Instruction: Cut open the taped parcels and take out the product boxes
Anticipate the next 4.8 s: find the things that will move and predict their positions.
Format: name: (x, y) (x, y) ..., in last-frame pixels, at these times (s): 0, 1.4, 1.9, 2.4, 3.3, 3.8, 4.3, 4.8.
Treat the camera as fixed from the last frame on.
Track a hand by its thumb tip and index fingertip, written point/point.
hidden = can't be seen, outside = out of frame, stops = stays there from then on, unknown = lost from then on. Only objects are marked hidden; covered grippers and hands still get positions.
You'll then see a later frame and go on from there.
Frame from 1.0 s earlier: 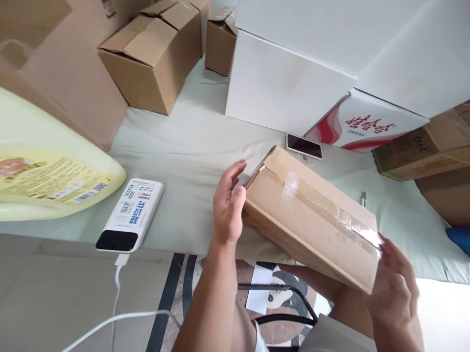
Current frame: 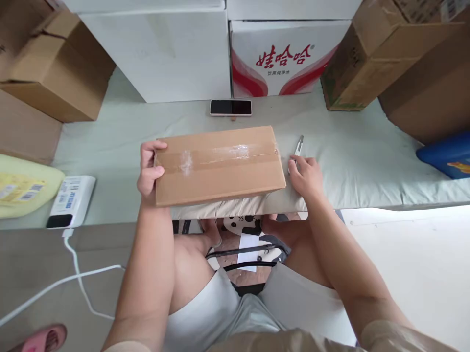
wide brown cardboard parcel with green print: (219, 166) (232, 182) (235, 181) (231, 182) (226, 185) (223, 188) (222, 188) (227, 186)
white utility knife: (299, 149) hidden hidden (154, 218) (165, 238) (165, 232) (178, 237) (218, 224)
left hand: (162, 168)/(160, 151) (201, 187)/(204, 168) (202, 185)/(204, 167) (199, 188)/(205, 167) (205, 187)/(206, 168) (204, 187)/(205, 168) (204, 187)/(204, 168) (200, 183)/(202, 165)

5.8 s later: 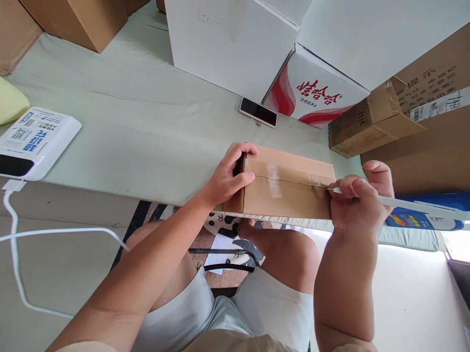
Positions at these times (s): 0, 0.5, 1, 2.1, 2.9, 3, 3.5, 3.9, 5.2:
wide brown cardboard parcel with green print: (283, 183) (283, 183) (282, 183) (252, 165) (280, 188) (278, 185) (265, 185) (275, 173) (251, 128)
white utility knife: (397, 203) (402, 213) (379, 198) hidden (311, 179) stops
left hand: (252, 176)/(255, 157) (252, 175)/(255, 156) (252, 178)/(255, 151) (186, 113)/(185, 141) (248, 184)/(237, 195) (246, 183)/(235, 192) (233, 160)/(197, 157) (228, 154)/(243, 133) unknown
right hand: (348, 182)/(366, 170) (372, 186)/(374, 184) (391, 185)/(385, 185) (328, 156)/(312, 149) (411, 245)/(323, 247) (398, 219)/(333, 225) (336, 209)/(288, 205) (361, 215)/(336, 212) (261, 193)/(270, 159)

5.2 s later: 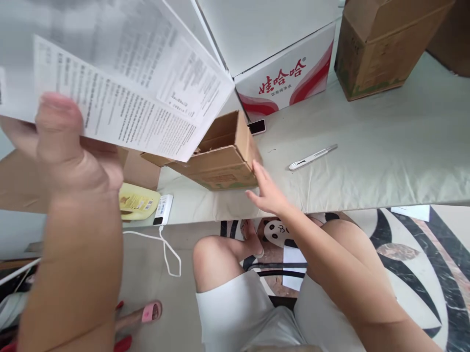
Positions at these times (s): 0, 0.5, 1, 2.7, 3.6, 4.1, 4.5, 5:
wide brown cardboard parcel with green print: (219, 156) (188, 172) (188, 172) (188, 172) (188, 172) (223, 148) (395, 86) (366, 60)
white Su-per Meal chocolate box: hidden (266, 218) (280, 185) hidden (309, 73) stops

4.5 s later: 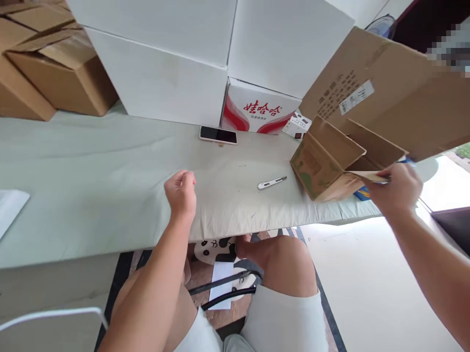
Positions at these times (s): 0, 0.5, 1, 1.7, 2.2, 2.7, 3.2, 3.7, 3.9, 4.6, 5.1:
wide brown cardboard parcel with green print: (342, 159) (319, 137) (315, 124) hidden hidden hidden hidden hidden hidden hidden (308, 104)
narrow brown cardboard parcel: (70, 73) (70, 73) (70, 73) (70, 73) (70, 73) (70, 73) (70, 73) (71, 76) (72, 74) (202, 182) (212, 185)
left hand: (191, 178)/(188, 187) (191, 174)/(187, 182) (198, 171)/(193, 180) unknown
right hand: (366, 171)/(387, 176) (331, 148)/(342, 147) (327, 135)/(329, 131) unknown

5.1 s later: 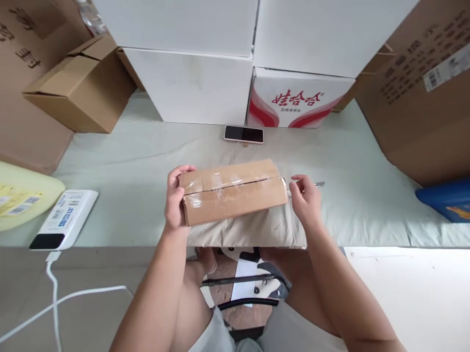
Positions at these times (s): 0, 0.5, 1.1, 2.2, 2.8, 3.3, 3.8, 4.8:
narrow brown cardboard parcel: (232, 192) (246, 192) (275, 214) (273, 213) (273, 213) (267, 205) (261, 212) hidden
white utility knife: (311, 185) (329, 179) (337, 231) (348, 235) (340, 242) (311, 202) (296, 181) (296, 181)
left hand: (180, 188)/(185, 171) (215, 212)/(208, 195) (237, 235)/(231, 210) (239, 237)/(231, 209) (239, 238)/(231, 209) (221, 229)/(215, 201) (217, 221)/(208, 193) (211, 215)/(216, 216)
right hand: (291, 183)/(289, 179) (343, 183)/(330, 174) (359, 246)/(320, 234) (338, 237)/(307, 230) (310, 237)/(291, 233) unknown

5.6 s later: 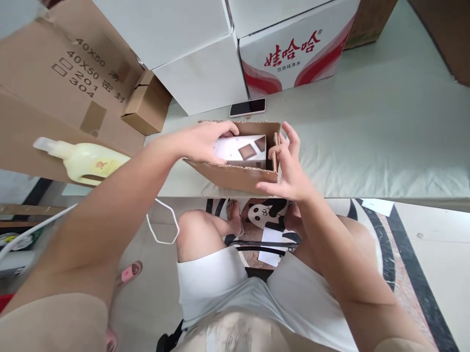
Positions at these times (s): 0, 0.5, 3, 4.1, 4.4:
narrow brown cardboard parcel: (235, 158) (219, 147) (171, 136) (174, 136) (299, 67)
white Su-per Meal chocolate box: (241, 150) (134, 75) hidden (266, 70) hidden
left hand: (227, 162)/(234, 137) (118, 150)/(75, 110) (253, 157)/(244, 166) (231, 173)/(223, 180) (250, 185)/(237, 188)
right hand: (255, 189)/(265, 160) (230, 167)/(243, 136) unknown

